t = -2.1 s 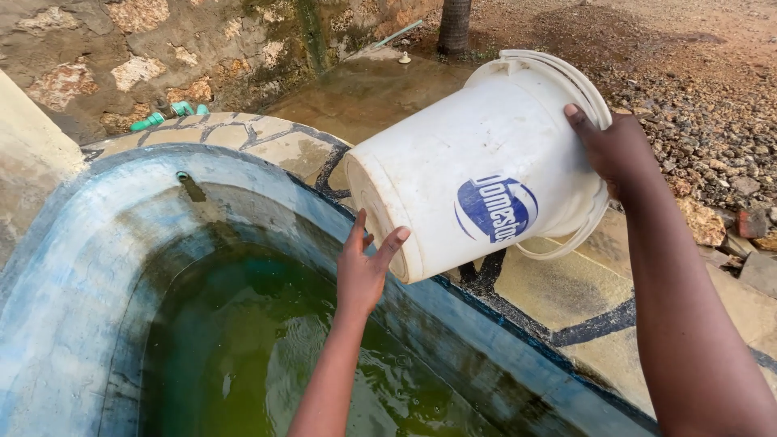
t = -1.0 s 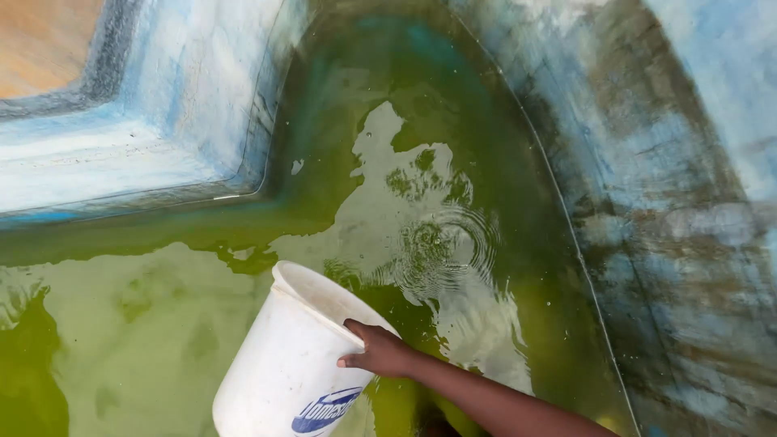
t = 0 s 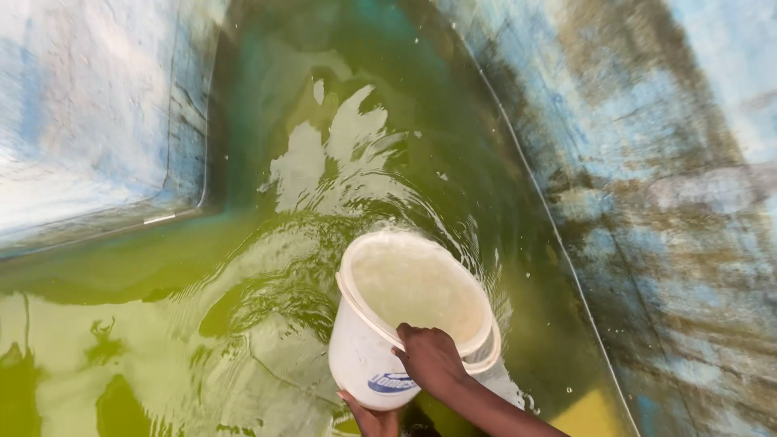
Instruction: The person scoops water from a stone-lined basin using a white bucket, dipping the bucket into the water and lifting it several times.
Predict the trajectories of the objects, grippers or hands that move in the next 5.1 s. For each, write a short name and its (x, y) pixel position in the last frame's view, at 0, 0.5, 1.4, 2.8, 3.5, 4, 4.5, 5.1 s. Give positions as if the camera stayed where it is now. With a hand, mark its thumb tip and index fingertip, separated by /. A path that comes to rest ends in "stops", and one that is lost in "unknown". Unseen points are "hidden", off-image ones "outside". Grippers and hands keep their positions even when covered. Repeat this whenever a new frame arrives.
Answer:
white Domestos bucket: (407, 313) (581, 301) outside outside hidden outside outside (337, 351)
left hand: (337, 391)/(362, 357) (420, 329)/(450, 304) outside unknown
right hand: (396, 351)/(409, 346) (663, 428)/(686, 420) unknown

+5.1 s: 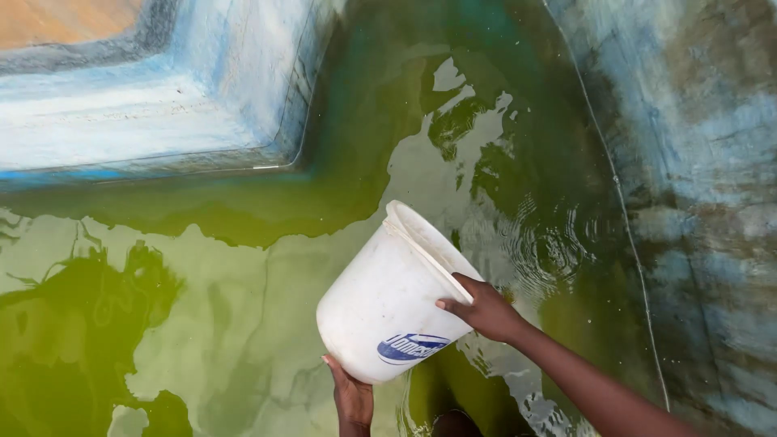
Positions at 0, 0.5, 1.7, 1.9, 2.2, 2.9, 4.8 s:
white Domestos bucket: (395, 295) (313, 366) outside outside hidden hidden outside
left hand: (323, 359)/(341, 334) (262, 419)/(277, 409) unknown
right hand: (438, 301)/(447, 273) (352, 346)/(351, 338) outside unknown

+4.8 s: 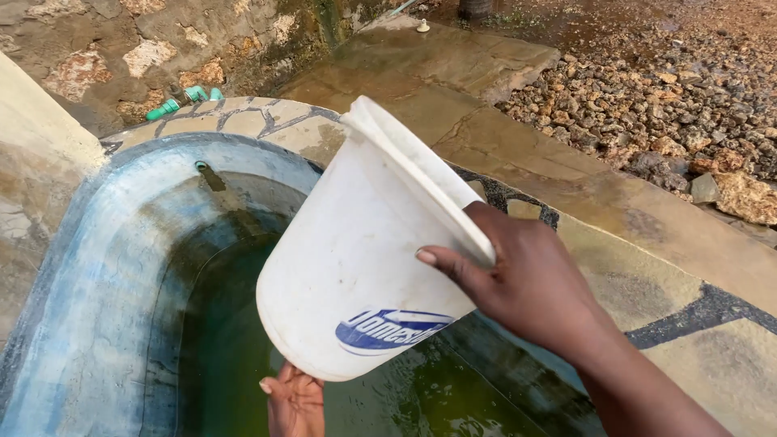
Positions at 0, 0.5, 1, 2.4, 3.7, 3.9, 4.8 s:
white Domestos bucket: (376, 249) outside outside (334, 285) (522, 170) (537, 159) (565, 143)
right hand: (429, 251)/(464, 249) outside outside (346, 237)/(368, 223) (582, 78)/(604, 98) (607, 71)/(622, 88) (672, 68)/(680, 90)

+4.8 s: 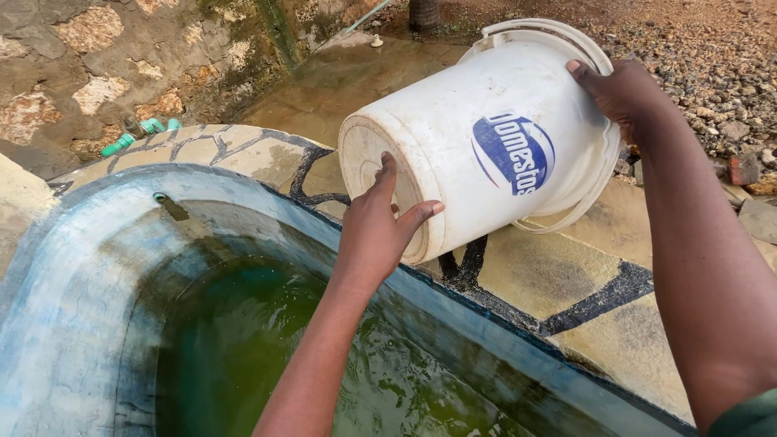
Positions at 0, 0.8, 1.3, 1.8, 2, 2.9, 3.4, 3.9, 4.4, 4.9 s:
white Domestos bucket: (480, 143) (257, 341) outside outside outside (308, 405) (333, 266) (465, 188) (472, 183) (490, 158)
left hand: (440, 203)/(386, 153) outside outside unknown
right hand: (568, 65)/(582, 84) (306, 331)/(324, 320) outside outside outside (270, 421)/(291, 416) (329, 198)/(356, 192) (508, 93)/(532, 108) (515, 84)/(545, 96) (548, 64)/(582, 84)

